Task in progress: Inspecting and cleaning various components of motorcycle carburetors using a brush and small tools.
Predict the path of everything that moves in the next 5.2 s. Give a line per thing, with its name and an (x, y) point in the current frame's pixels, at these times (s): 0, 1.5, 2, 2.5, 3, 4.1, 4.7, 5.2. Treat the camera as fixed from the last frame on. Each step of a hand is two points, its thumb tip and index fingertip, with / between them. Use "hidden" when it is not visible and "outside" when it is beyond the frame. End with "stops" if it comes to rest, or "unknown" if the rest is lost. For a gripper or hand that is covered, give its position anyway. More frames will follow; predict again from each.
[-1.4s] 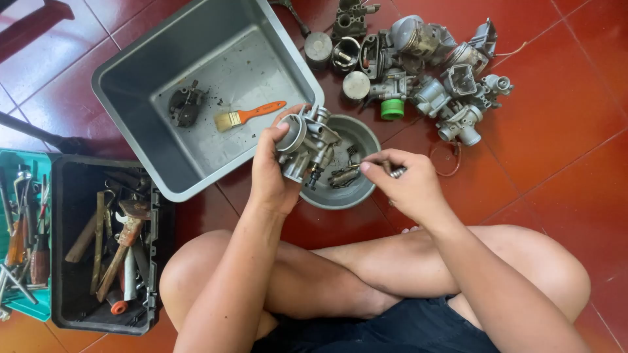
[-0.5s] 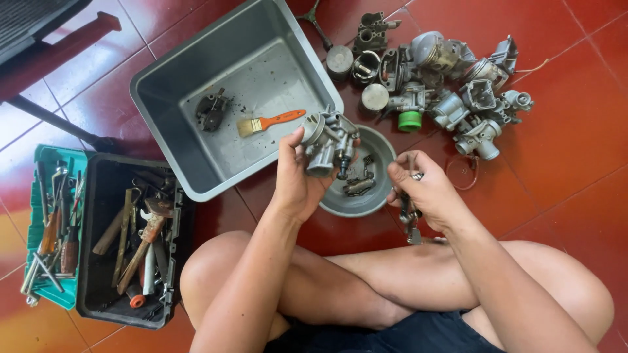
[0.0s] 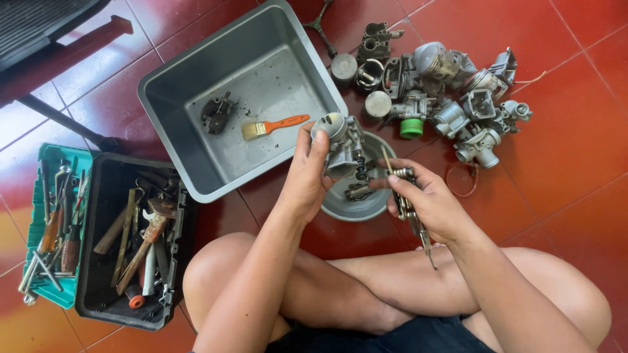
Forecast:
silver carburetor body: (339, 147) (341, 140) (346, 141) (352, 151) (354, 155) (350, 149) (352, 150) (361, 155)
folding metal multi-tool: (408, 204) (407, 216) (414, 218) (408, 220) (409, 221) (415, 217) (414, 221) (421, 231)
left hand: (323, 130)/(329, 124) (365, 153)/(325, 110) (369, 157)/(334, 111) (375, 167)/(342, 117) (376, 171)/(342, 121) (368, 166)/(332, 117) (373, 168)/(337, 116) (352, 160)/(344, 122)
right hand: (394, 177)/(384, 160) (391, 195)/(379, 175) (397, 192)/(382, 174) (373, 209)/(390, 218) (380, 211)/(399, 224) (401, 178)/(390, 204) (385, 194)/(381, 209) (410, 202)/(391, 210)

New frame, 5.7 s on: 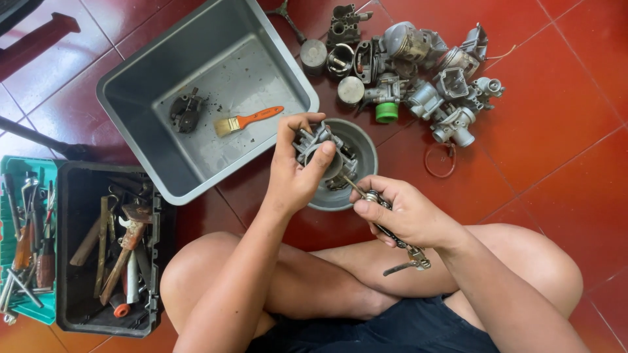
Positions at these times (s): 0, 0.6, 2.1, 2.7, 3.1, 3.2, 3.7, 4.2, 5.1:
folding metal multi-tool: (391, 226) (383, 204) (384, 206) (393, 207) (389, 217) (385, 214) (376, 194) (380, 210) (381, 192)
left hand: (332, 144)/(310, 135) (327, 132)/(308, 131) (333, 132)/(316, 128) (332, 133)/(315, 129) (330, 132)/(314, 129) (328, 131)/(314, 129) (323, 125)/(312, 128) (326, 128)/(314, 126) (318, 127)/(305, 127)
right hand: (362, 203)/(355, 201) (353, 199)/(359, 177) (350, 199)/(359, 179) (364, 192)/(356, 172) (367, 191)/(348, 176) (355, 208)/(348, 175) (354, 197)/(356, 174) (369, 174)/(351, 187) (345, 192)/(344, 162)

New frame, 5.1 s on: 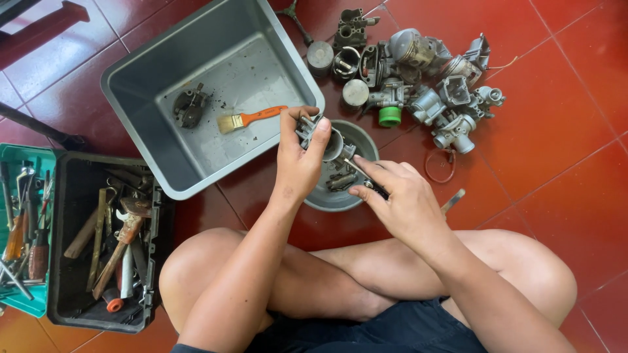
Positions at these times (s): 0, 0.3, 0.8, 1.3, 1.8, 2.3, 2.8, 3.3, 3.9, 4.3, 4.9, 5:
silver carburetor body: (328, 141) (329, 142) (331, 146) (330, 145) (330, 146) (330, 149) (330, 146) (330, 147) (331, 151) stops
folding metal multi-tool: (387, 191) (387, 197) (385, 205) (387, 204) (388, 208) (381, 218) (375, 194) (367, 198) (382, 191) (376, 196) (380, 220) (379, 218)
left hand: (328, 124)/(313, 123) (332, 125)/(314, 124) (335, 130)/(319, 126) (332, 127)/(315, 123) (333, 130)/(318, 123) (336, 129)/(320, 125) (333, 126)/(318, 122) (336, 130)/(321, 124) (336, 132)/(322, 129) (343, 139)/(325, 131) (336, 132)/(323, 127) (335, 132)/(321, 128)
right hand: (351, 190)/(351, 160) (358, 186)/(356, 156) (356, 201)/(358, 188) (350, 187)/(349, 189) (355, 188)/(356, 195) (365, 194)/(348, 192) (354, 203)/(363, 182) (353, 199)/(351, 184) (353, 207)/(371, 191) (360, 189)/(364, 189) (372, 190)/(353, 202) (366, 197)/(355, 201)

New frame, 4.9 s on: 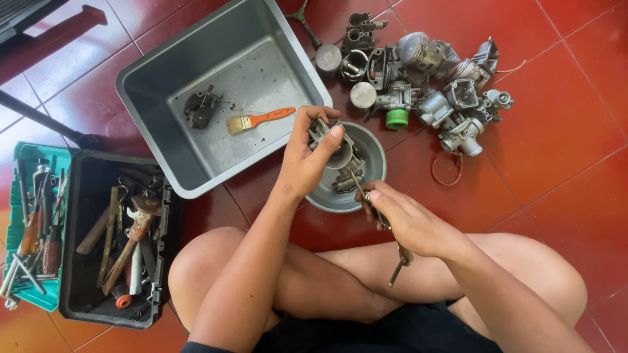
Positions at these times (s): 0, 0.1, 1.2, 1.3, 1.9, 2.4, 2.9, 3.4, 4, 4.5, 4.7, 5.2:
silver carburetor body: (335, 150) (334, 150) (340, 153) (343, 157) (330, 143) (309, 126) (347, 156) (365, 142) (357, 132) (360, 141) (359, 141) (352, 143)
folding metal multi-tool: (385, 218) (383, 216) (380, 214) (378, 217) (387, 215) (450, 180) (387, 182) (411, 173) (421, 168) (416, 173) (415, 172) (408, 171)
left hand: (342, 129)/(329, 125) (341, 129)/(327, 125) (348, 133)/(334, 129) (349, 136)/(337, 129) (332, 124)/(321, 118) (288, 106)/(284, 103) (325, 115)/(348, 125) (347, 144)/(348, 115) (360, 160)/(336, 110) (357, 153)/(341, 116) (358, 151)/(343, 120) (370, 172)/(346, 115)
right hand: (376, 188)/(358, 200) (370, 195)/(359, 199) (352, 215)/(369, 203) (355, 215)/(374, 207) (355, 205)/(357, 200) (442, 148)/(443, 142) (344, 188)/(362, 146) (392, 151)/(389, 135) (390, 151)/(403, 128) (382, 154)/(384, 148) (383, 153)/(385, 150) (378, 156)/(380, 151)

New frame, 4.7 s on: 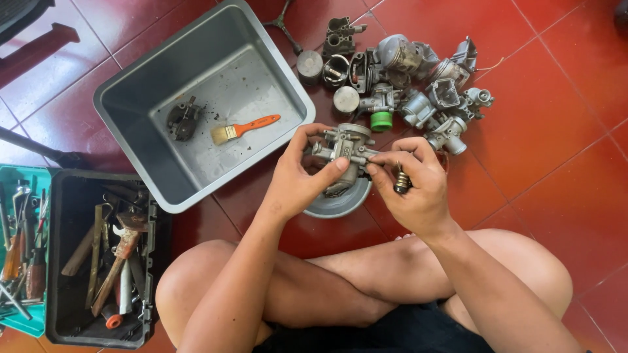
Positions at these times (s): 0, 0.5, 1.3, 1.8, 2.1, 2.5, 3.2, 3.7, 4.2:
silver carburetor body: (346, 152) (339, 154) (342, 166) (324, 160) (324, 162) (302, 149) (331, 177) (328, 170) (336, 167)
folding metal multi-tool: (402, 182) (396, 180) (389, 180) (403, 184) (405, 182) (411, 175) (383, 168) (400, 178) (417, 188)
left hand: (346, 162)/(330, 131) (359, 184)/(332, 127) (360, 184)/(339, 145) (349, 172)/(320, 140) (349, 170)/(321, 142) (322, 153)/(289, 130) (347, 197)/(335, 153) (342, 195)/(332, 143) (346, 189)/(338, 140)
right hand: (371, 164)/(373, 160) (366, 166)/(368, 161) (364, 174)/(363, 161) (386, 157)/(376, 150) (398, 150)/(387, 143) (398, 150)/(390, 141) (379, 176)/(376, 165) (387, 174)/(386, 162) (351, 193)/(342, 150)

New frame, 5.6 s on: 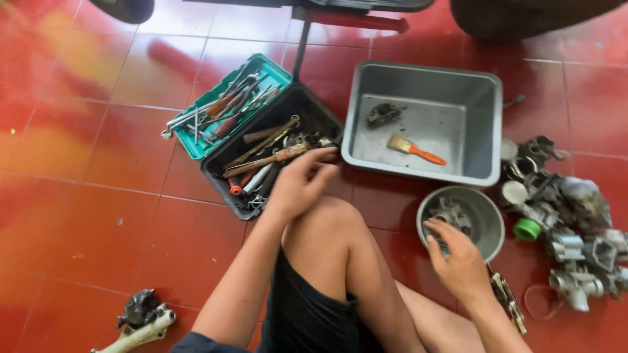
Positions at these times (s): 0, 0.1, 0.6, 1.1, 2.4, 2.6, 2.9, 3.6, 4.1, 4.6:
flat steel knife: hidden hidden hidden hidden hidden hidden hidden hidden (281, 155) (278, 140)
wooden-handled hammer: (275, 159) (275, 159) (275, 159) (275, 159) (271, 145) stops
left hand: (331, 174)/(331, 154) (287, 186)/(282, 173) (290, 195)/(286, 184) (264, 190)/(258, 169) (251, 173)/(250, 165) (279, 176)/(280, 168) (285, 177)/(288, 168) (290, 187)/(286, 177) (253, 170)/(258, 170) (255, 167)/(259, 163)
right hand: (429, 240)/(427, 223) (385, 221)/(380, 206) (302, 174)/(302, 165) (304, 171)/(311, 168) (307, 153)/(299, 126) (311, 153)/(301, 121) (311, 156)/(302, 126) (312, 156)/(304, 126) (321, 121)/(321, 111) (310, 121)/(317, 112)

